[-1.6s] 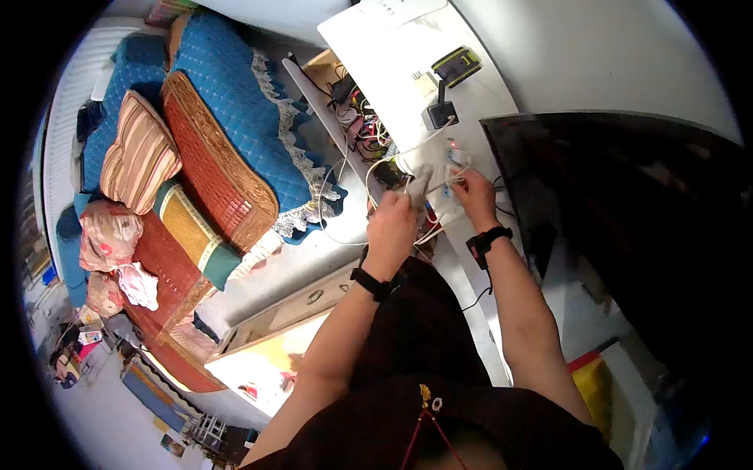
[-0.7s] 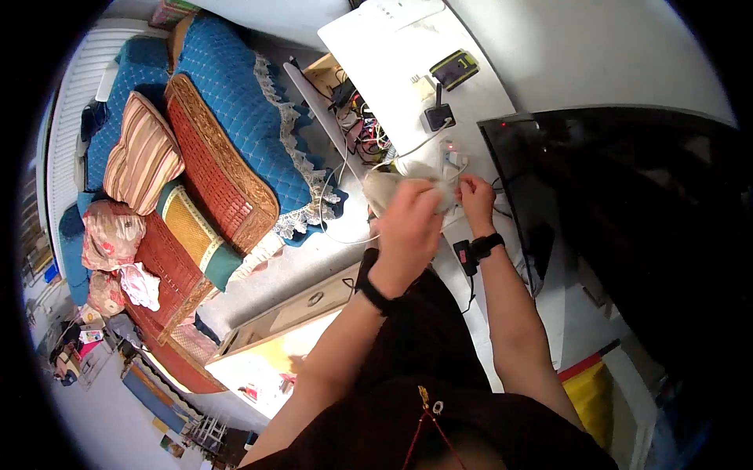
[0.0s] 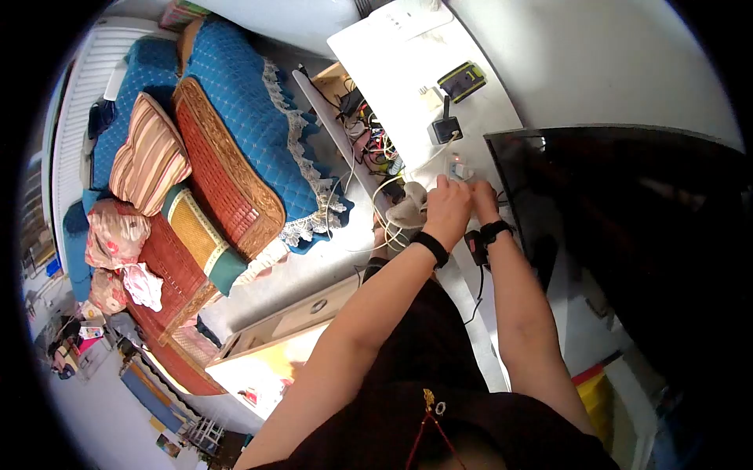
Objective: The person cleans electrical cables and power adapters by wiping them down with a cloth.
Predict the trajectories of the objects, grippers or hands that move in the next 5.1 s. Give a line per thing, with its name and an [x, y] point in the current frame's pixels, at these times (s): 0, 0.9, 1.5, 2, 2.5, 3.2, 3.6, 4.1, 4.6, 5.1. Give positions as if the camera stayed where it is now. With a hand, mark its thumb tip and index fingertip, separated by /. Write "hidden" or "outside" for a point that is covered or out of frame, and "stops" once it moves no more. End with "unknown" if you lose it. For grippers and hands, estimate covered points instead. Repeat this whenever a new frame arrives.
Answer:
grey cleaning cloth: [408, 207] [421, 213] [442, 237] [440, 224] [434, 197] [423, 246] [361, 294] [411, 277] [387, 281] [359, 266]
white power cable: [388, 188] [390, 191] [443, 199] [446, 202] [405, 222] [438, 221] [416, 241] [431, 236] [441, 244] [440, 245]
left hand: [460, 199]/[460, 194] [461, 200]/[459, 202] [445, 232]/[434, 233] [432, 215]/[425, 205] [463, 210]/[457, 199] [420, 248]/[415, 253] [359, 303]/[355, 298] [407, 284]/[401, 282] [382, 284]/[376, 277] [351, 268]/[357, 258]
right hand: [460, 185]/[468, 193] [455, 182]/[460, 191] [458, 192]/[458, 202] [458, 192]/[459, 203] [462, 191]/[462, 196] [458, 193]/[462, 195] [456, 192]/[458, 199] [427, 237]/[413, 251] [495, 196]/[486, 207] [517, 206]/[500, 220]

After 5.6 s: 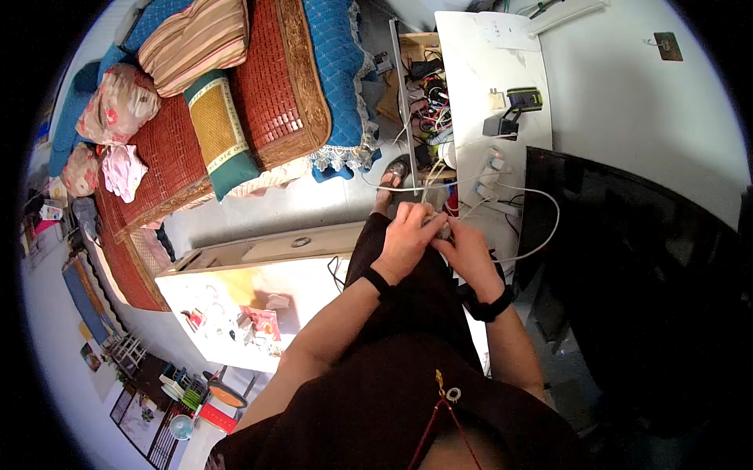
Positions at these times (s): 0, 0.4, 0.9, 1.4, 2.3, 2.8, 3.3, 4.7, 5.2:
grey cleaning cloth: [433, 221] [358, 200] [452, 215] [453, 177] [445, 235] [462, 187] [448, 200] [438, 209] [475, 206]
white power cable: [476, 208] [437, 214] [458, 227] [463, 223] [461, 224] [473, 225] [472, 224] [475, 222] [479, 225]
left hand: [429, 230]/[444, 216] [358, 200]/[354, 198] [451, 227]/[447, 221] [452, 169]/[453, 170] [441, 226]/[455, 229] [469, 193]/[469, 189] [447, 184]/[459, 185] [437, 194]/[452, 196] [481, 205]/[485, 201]
right hand: [436, 239]/[445, 223] [459, 235]/[452, 233] [454, 245]/[455, 246] [473, 252]/[472, 248] [471, 241]/[464, 245] [478, 249]/[478, 250] [485, 246]/[487, 245] [494, 249]/[487, 249] [479, 247]/[475, 258]

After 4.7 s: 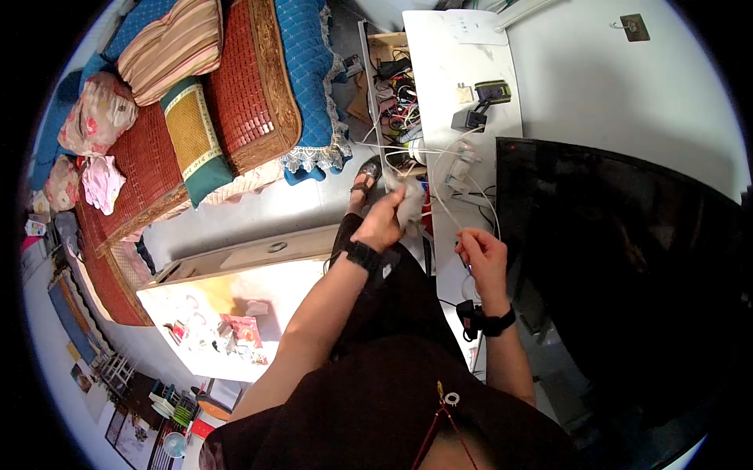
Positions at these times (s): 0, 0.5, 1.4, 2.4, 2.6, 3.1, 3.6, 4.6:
grey cleaning cloth: [407, 200] [444, 194] [458, 153] [478, 175] [457, 168] [439, 191] [475, 174] [440, 149]
white power cable: [445, 209] [449, 213] [450, 209] [483, 205] [484, 192] [467, 190] [476, 210] [477, 190]
left hand: [405, 185]/[420, 186] [450, 193]/[454, 190] [461, 150]/[461, 151] [478, 165]/[483, 165] [452, 151]/[459, 155] [438, 185]/[449, 185] [481, 164]/[486, 164] [442, 158]/[446, 152]
right hand: [466, 235]/[458, 235] [450, 234]/[448, 246] [473, 238]/[465, 245] [490, 231]/[482, 240] [494, 230]/[485, 239] [480, 227]/[475, 233] [479, 232]/[479, 238] [488, 231]/[488, 242]

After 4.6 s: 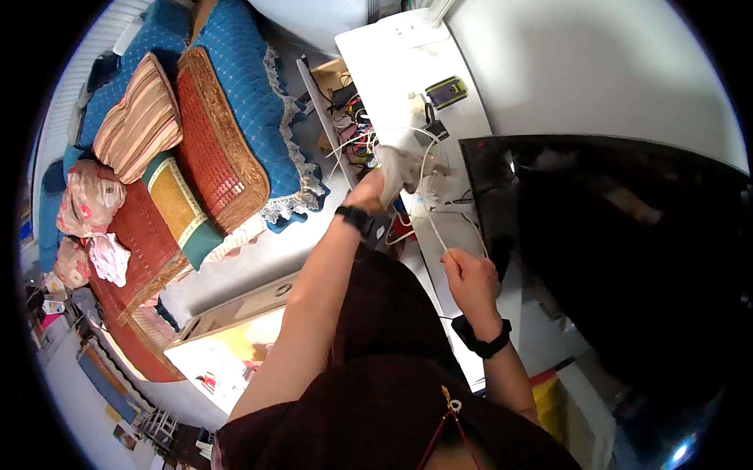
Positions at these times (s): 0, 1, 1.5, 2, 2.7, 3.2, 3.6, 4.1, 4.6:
grey cleaning cloth: [398, 172] [432, 162] [410, 154] [425, 263] [399, 172] [416, 268] [413, 189] [426, 155] [412, 168]
white power cable: [428, 214] [442, 220] [438, 213] [426, 220] [421, 227] [403, 219] [426, 242] [442, 226] [485, 194]
left hand: [401, 180]/[405, 173] [434, 173]/[439, 161] [417, 148]/[423, 150] [438, 263]/[444, 262] [396, 168]/[404, 169] [421, 265]/[432, 263] [414, 203]/[415, 188] [428, 142]/[433, 143] [407, 152]/[417, 154]
right hand: [447, 255]/[451, 264] [447, 266]/[447, 270] [461, 261]/[452, 266] [444, 273]/[444, 274] [438, 268]/[432, 269] [435, 273]/[427, 281] [432, 279]/[427, 281] [456, 282]/[448, 285] [521, 253]/[507, 257]

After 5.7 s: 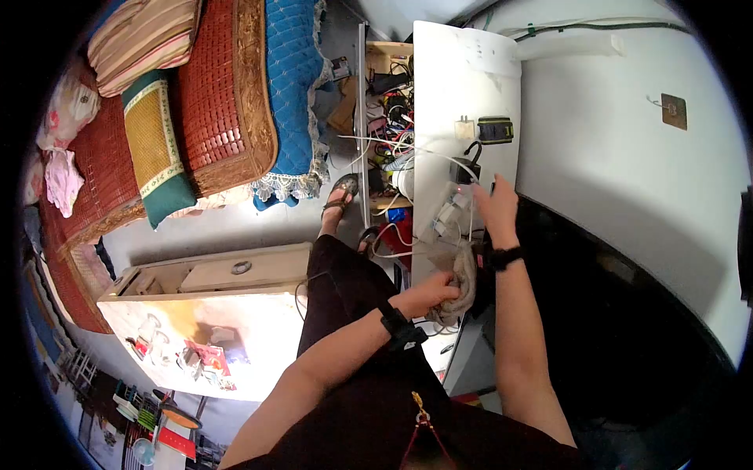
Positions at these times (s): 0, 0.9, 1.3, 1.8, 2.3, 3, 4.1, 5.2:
grey cleaning cloth: [459, 282] [469, 268] [468, 267] [468, 267] [463, 270] [459, 271] [456, 249] [440, 211]
white power cable: [472, 211] [472, 211] [472, 211] [472, 211] [472, 211] [472, 211] [472, 211] [472, 190]
black power adapter: [465, 172] [465, 159] [464, 162] [467, 166] [466, 160] [460, 158] [455, 149] [468, 152]
left hand: [460, 295]/[467, 290] [470, 278]/[473, 275] [471, 275]/[472, 272] [468, 276]/[469, 274] [464, 278]/[468, 274] [460, 277]/[467, 271] [456, 257]/[465, 249] [433, 202]/[439, 200]
right hand: [473, 185]/[492, 178] [472, 173]/[478, 151] [474, 157]/[485, 153] [477, 157]/[487, 155] [472, 163]/[490, 154] [469, 161]/[487, 129] [465, 149]/[472, 150] [482, 187]/[470, 180]

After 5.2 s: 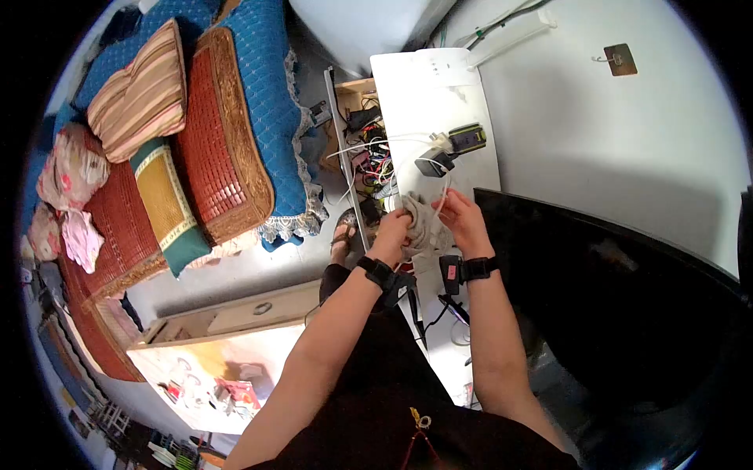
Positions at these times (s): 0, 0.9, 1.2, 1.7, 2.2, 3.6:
grey cleaning cloth: [420, 223] [451, 178] [449, 188] [461, 189] [451, 188] [453, 208]
white power cable: [442, 197] [465, 182] [459, 190] [463, 209] [468, 170] [456, 155]
left hand: [411, 216]/[418, 213] [450, 165]/[447, 175] [444, 176]/[445, 183] [464, 177]/[453, 179] [450, 178]/[450, 180] [456, 204]/[454, 215]
right hand: [452, 193]/[443, 189] [453, 192]/[452, 190] [454, 196]/[451, 196] [461, 194]/[455, 193] [467, 171]/[460, 179] [464, 173]/[461, 181]

